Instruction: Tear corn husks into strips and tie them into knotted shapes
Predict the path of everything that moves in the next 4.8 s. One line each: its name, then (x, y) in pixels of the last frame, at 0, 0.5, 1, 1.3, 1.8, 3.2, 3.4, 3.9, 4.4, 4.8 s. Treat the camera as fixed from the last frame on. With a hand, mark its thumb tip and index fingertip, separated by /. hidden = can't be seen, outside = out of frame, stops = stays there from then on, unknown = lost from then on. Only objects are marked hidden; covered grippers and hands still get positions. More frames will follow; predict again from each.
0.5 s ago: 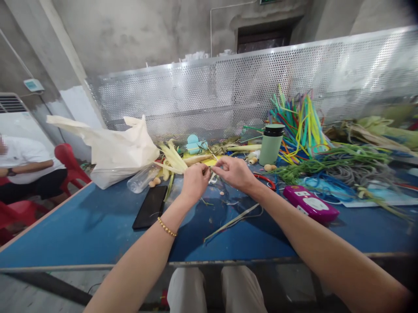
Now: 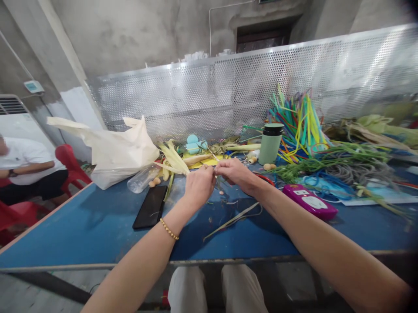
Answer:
pale corn husk strip bundle: (215, 175) (216, 173) (217, 172) (217, 174) (216, 175) (219, 183) (220, 181) (215, 178) (214, 176) (214, 173)
left hand: (211, 174)/(211, 175) (213, 175)/(215, 176) (212, 180)/(215, 176) (215, 178)/(214, 181) (214, 175)/(213, 177) (216, 183)/(213, 191) (216, 178)/(216, 187) (213, 173)/(212, 179) (211, 177)/(212, 180) (212, 172)/(214, 175)
right hand: (214, 172)/(221, 176) (214, 173)/(221, 175) (216, 172)/(228, 173) (216, 173)/(229, 172) (211, 167)/(222, 175) (213, 172)/(208, 169) (216, 162)/(212, 159) (217, 174)/(219, 179) (217, 176)/(217, 178) (217, 173)/(214, 173)

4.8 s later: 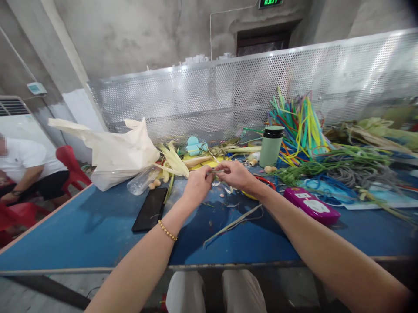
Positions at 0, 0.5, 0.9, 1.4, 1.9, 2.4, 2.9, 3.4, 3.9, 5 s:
pale corn husk strip bundle: (214, 175) (214, 175) (215, 176) (212, 176) (214, 180) (213, 180) (213, 178) (215, 188) (214, 185) (212, 180)
left hand: (212, 174)/(215, 177) (214, 174)/(218, 170) (209, 171)/(213, 173) (201, 174)/(202, 176) (212, 171)/(207, 175) unknown
right hand: (218, 175)/(214, 175) (220, 178)/(219, 180) (222, 175)/(223, 178) (223, 175)/(227, 177) (218, 171)/(220, 172) (218, 174)/(220, 174) (218, 177)/(221, 175) (216, 173)/(217, 175) (217, 175)/(217, 178) (217, 178)/(216, 179)

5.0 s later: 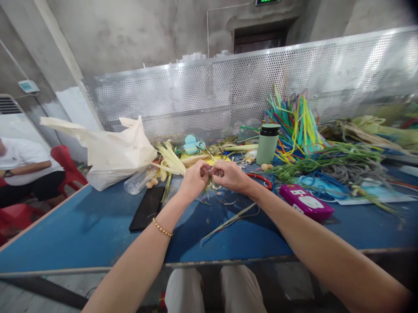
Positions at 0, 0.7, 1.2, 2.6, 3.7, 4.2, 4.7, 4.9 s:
pale corn husk strip bundle: (210, 178) (211, 178) (212, 177) (214, 177) (213, 181) (214, 182) (207, 187) (210, 171)
left hand: (207, 176)/(210, 172) (209, 173)/(211, 173) (209, 173)/(212, 171) (204, 181)/(210, 181) (201, 181)/(209, 183) (206, 182)/(210, 184) (216, 179)/(212, 182) (213, 170)/(211, 172)
right hand: (214, 176)/(213, 178) (214, 173)/(213, 175) (217, 173)/(216, 172) (219, 163)/(223, 164) (211, 169)/(220, 171) (213, 166)/(220, 169) (203, 179)/(209, 182) (214, 162)/(218, 170)

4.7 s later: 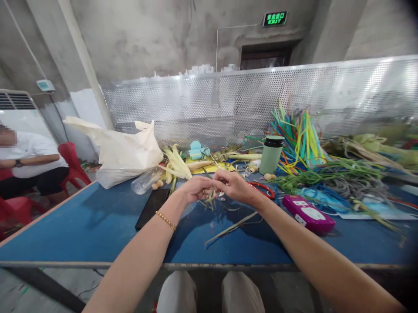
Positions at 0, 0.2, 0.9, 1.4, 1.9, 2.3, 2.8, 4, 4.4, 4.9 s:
pale corn husk strip bundle: (212, 192) (215, 177) (221, 167) (221, 168) (220, 168) (217, 170) (218, 171) (214, 171) (217, 174) (218, 177)
left hand: (220, 184)/(216, 188) (219, 176)/(216, 178) (221, 183)/(219, 184) (223, 183)/(220, 185) (222, 178)/(222, 181) (220, 177)/(218, 180) (220, 178)/(217, 179) unknown
right hand: (210, 183)/(214, 187) (221, 168)/(223, 176) (219, 172)/(215, 168) (222, 175)/(222, 178) (219, 175)/(221, 176) (220, 171)/(223, 178) (218, 173)/(223, 177) (222, 172)/(215, 177) (217, 172)/(217, 173) (214, 177)/(215, 177)

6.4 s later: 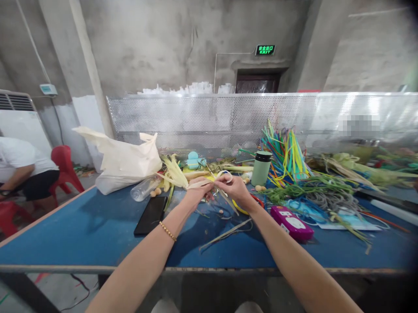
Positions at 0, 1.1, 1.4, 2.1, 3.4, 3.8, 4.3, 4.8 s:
pale corn husk strip bundle: (214, 182) (217, 189) (218, 189) (217, 189) (219, 195) (218, 197) (218, 189) (215, 190)
left hand: (218, 185)/(213, 187) (218, 191)/(216, 189) (219, 187)/(217, 190) (217, 189)/(214, 188) (222, 193)/(215, 196) (221, 194)/(217, 197) (219, 188)/(215, 190) (217, 187)/(213, 189)
right hand: (214, 183)/(215, 185) (221, 184)/(221, 187) (222, 183)/(222, 185) (220, 182)/(219, 183) (215, 184)/(224, 190) (218, 184)/(226, 188) (224, 174)/(231, 184) (212, 186)/(214, 187)

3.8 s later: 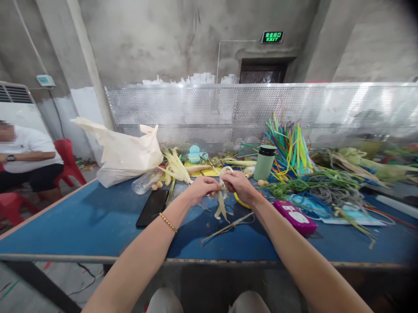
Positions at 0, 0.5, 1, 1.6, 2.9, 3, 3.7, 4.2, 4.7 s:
pale corn husk strip bundle: (221, 190) (221, 182) (218, 183) (218, 184) (220, 183) (220, 183) (220, 184) (220, 188) (212, 178)
left hand: (224, 188)/(219, 191) (222, 182)/(217, 183) (220, 181)/(215, 183) (223, 186)/(218, 185) (225, 185)/(218, 182) (224, 184)/(216, 180) (227, 185)/(220, 185) (227, 188)/(222, 187) (217, 173)/(213, 175)
right hand: (221, 177)/(229, 182) (227, 167)/(234, 178) (215, 180)/(216, 181) (216, 182)/(222, 181) (220, 175)/(225, 184) (219, 173)/(222, 182) (217, 173)/(225, 184) (219, 177)/(230, 183) (219, 178)/(218, 171)

